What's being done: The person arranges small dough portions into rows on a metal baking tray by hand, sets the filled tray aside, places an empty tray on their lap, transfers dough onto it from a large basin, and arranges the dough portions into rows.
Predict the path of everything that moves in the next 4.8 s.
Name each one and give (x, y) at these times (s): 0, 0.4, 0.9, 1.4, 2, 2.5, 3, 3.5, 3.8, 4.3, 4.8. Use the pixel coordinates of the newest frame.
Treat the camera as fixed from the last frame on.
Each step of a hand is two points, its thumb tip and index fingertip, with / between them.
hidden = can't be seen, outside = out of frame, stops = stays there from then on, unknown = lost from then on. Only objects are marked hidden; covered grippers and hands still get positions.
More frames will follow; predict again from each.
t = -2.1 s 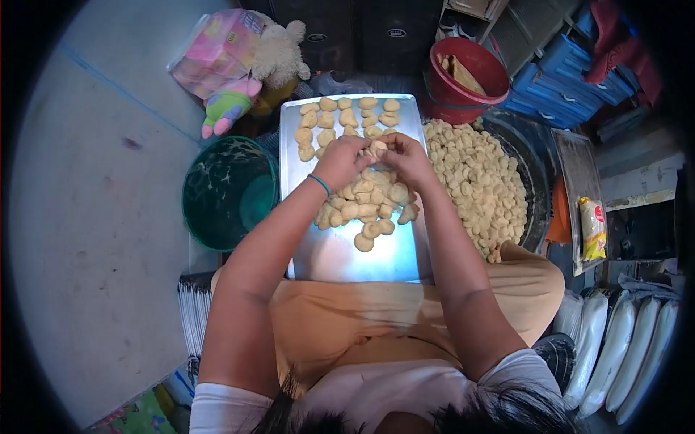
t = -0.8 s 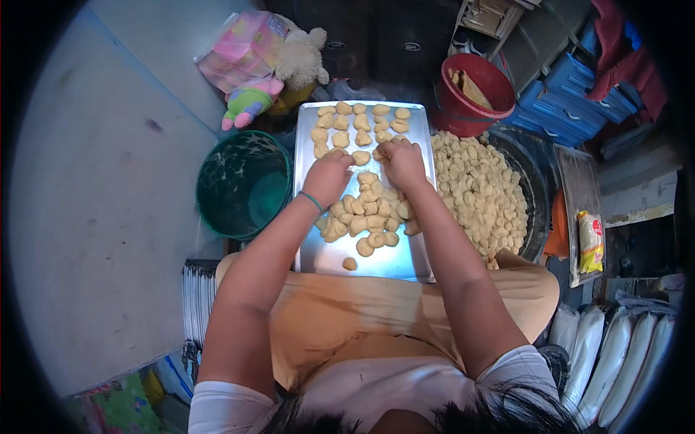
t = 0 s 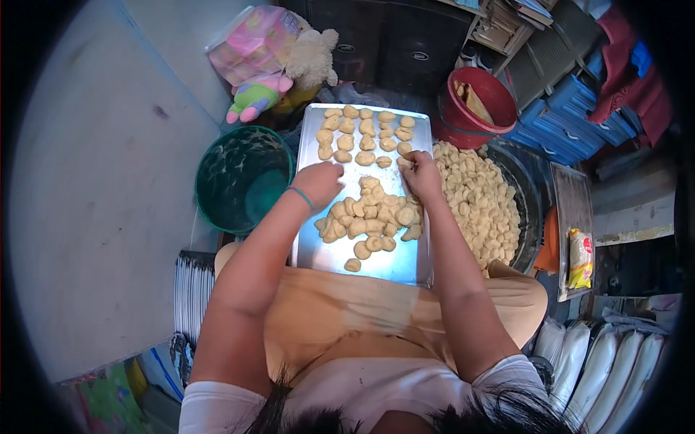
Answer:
dough portion: (350, 194) (338, 209) (323, 170) stops
dough portion: hidden (366, 185) (347, 175) stops
dough portion: hidden hidden hidden (369, 178) (382, 185) (387, 177) (387, 177) (387, 176) (378, 178) (390, 178) (390, 176)
left hand: (338, 187)/(337, 175) (338, 223)/(338, 205) (319, 172)/(316, 163) (342, 182)/(346, 167) (357, 195)/(369, 185) (384, 187)/(387, 177) (379, 174)/(380, 168) (370, 180)/(375, 175) (359, 191)/(372, 184) (375, 189)/(389, 179) (380, 188)/(381, 178)
right hand: (401, 168)/(408, 155) (361, 190)/(365, 181) (349, 186)/(348, 171) (365, 185)/(372, 173) (388, 185)/(390, 176) (391, 171)/(395, 166) (395, 175)/(395, 167) (394, 174)/(396, 170) (382, 183)/(385, 172) (412, 178)/(415, 169) (418, 193)/(424, 187)

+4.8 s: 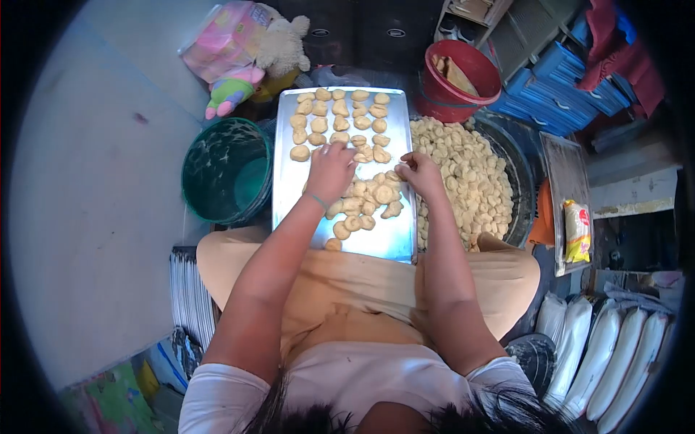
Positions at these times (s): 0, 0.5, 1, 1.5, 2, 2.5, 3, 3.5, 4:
dough portion: (365, 154) (340, 156) stops
dough portion: hidden hidden hidden hidden hidden (364, 183) (381, 174) stops
left hand: (354, 167)/(354, 156) (304, 214)/(302, 196) (302, 192)/(300, 179) (303, 187)/(304, 176) (304, 182)/(303, 168) (331, 183)/(331, 170) (355, 176)/(357, 170) (308, 214)/(310, 197) (291, 176)/(293, 165)
right hand: (395, 169)/(402, 162) (374, 157)/(379, 146) (351, 149)/(360, 141) (320, 182)/(332, 171) (342, 189)/(349, 176) (359, 188)/(369, 174) (386, 181)/(388, 170) (365, 202)/(372, 193) (308, 193)/(312, 180)

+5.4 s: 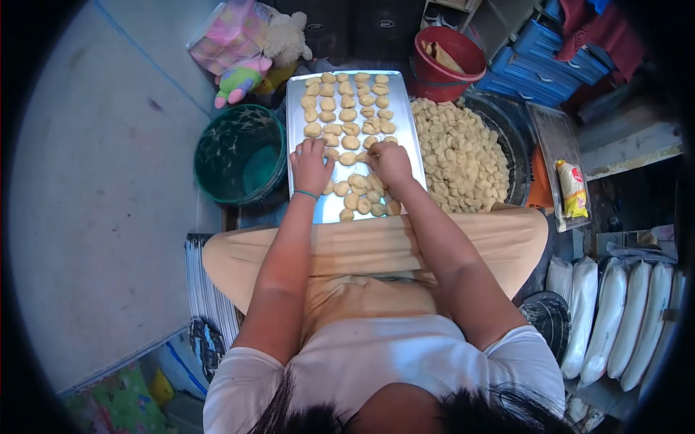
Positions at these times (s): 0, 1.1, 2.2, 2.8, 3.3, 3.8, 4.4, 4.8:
left hand: (333, 160)/(327, 146) (374, 162)/(373, 154) (326, 194)/(320, 176) (313, 175)/(309, 168) (338, 176)/(337, 169) (358, 179)/(358, 169) (372, 170)/(376, 164) (373, 177)/(379, 171)
right hand: (371, 160)/(373, 154) (394, 161)/(398, 153) (342, 176)/(341, 165) (355, 182)/(355, 170) (357, 189)/(364, 169) (381, 179)/(377, 166) (402, 170)/(406, 156) (395, 187)/(398, 177)

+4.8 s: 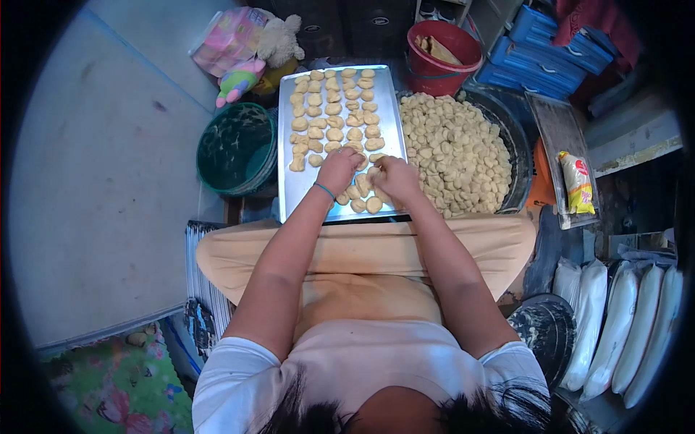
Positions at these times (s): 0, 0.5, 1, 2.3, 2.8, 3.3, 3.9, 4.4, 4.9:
left hand: (355, 167)/(360, 161) (302, 197)/(301, 187) (306, 189)/(304, 175) (353, 184)/(357, 176) (371, 202)/(373, 194) (367, 204)/(373, 194) (361, 222)/(363, 204) (300, 197)/(291, 181) (324, 213)/(319, 205)
right hand: (375, 176)/(378, 167) (336, 164)/(344, 153) (327, 184)/(326, 174) (370, 190)/(374, 177) (388, 176)/(392, 165) (388, 174)/(389, 167) (369, 214)/(380, 191) (335, 212)/(333, 201) (337, 212)/(333, 193)

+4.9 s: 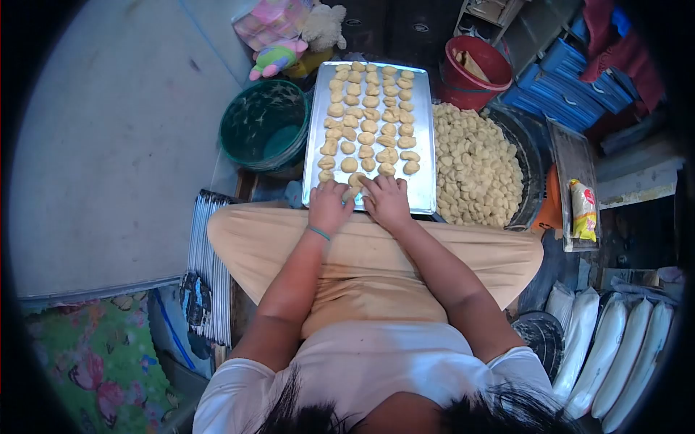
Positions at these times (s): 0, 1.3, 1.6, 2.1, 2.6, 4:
dough portion: hidden (399, 190) (414, 188) stops
left hand: (351, 200)/(347, 191) (393, 198)/(394, 188) (403, 191)/(405, 184) (406, 198)/(408, 188) (384, 196)/(389, 182) (387, 186)/(391, 167)
right hand: (364, 200)/(363, 181) (407, 204)/(404, 185) (424, 195)/(425, 188) (438, 179)/(441, 166) (410, 180)/(417, 164) (405, 97)/(407, 89)

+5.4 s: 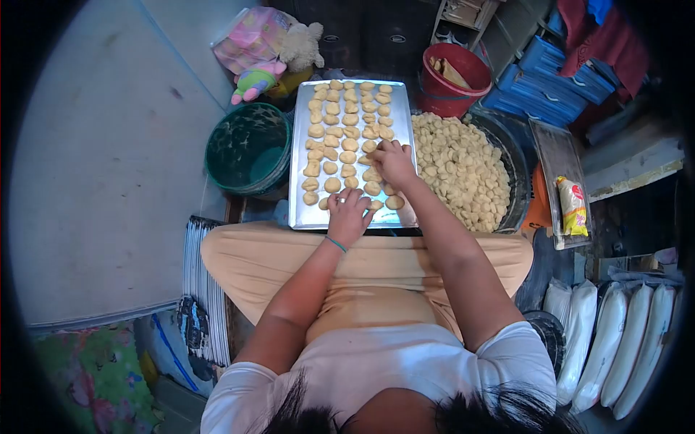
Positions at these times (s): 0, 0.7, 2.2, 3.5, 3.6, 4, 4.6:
left hand: (373, 213)/(368, 203) (360, 195)/(356, 186) (337, 188)/(331, 172) (336, 214)/(334, 207) (336, 213)/(333, 205) (311, 191)/(302, 177) (315, 193)/(305, 183)
right hand: (376, 164)/(370, 156) (370, 138)/(368, 125) (342, 164)/(337, 147) (330, 128)/(327, 117) (330, 128)/(327, 117) (324, 108)/(317, 97) (321, 92)/(319, 88)

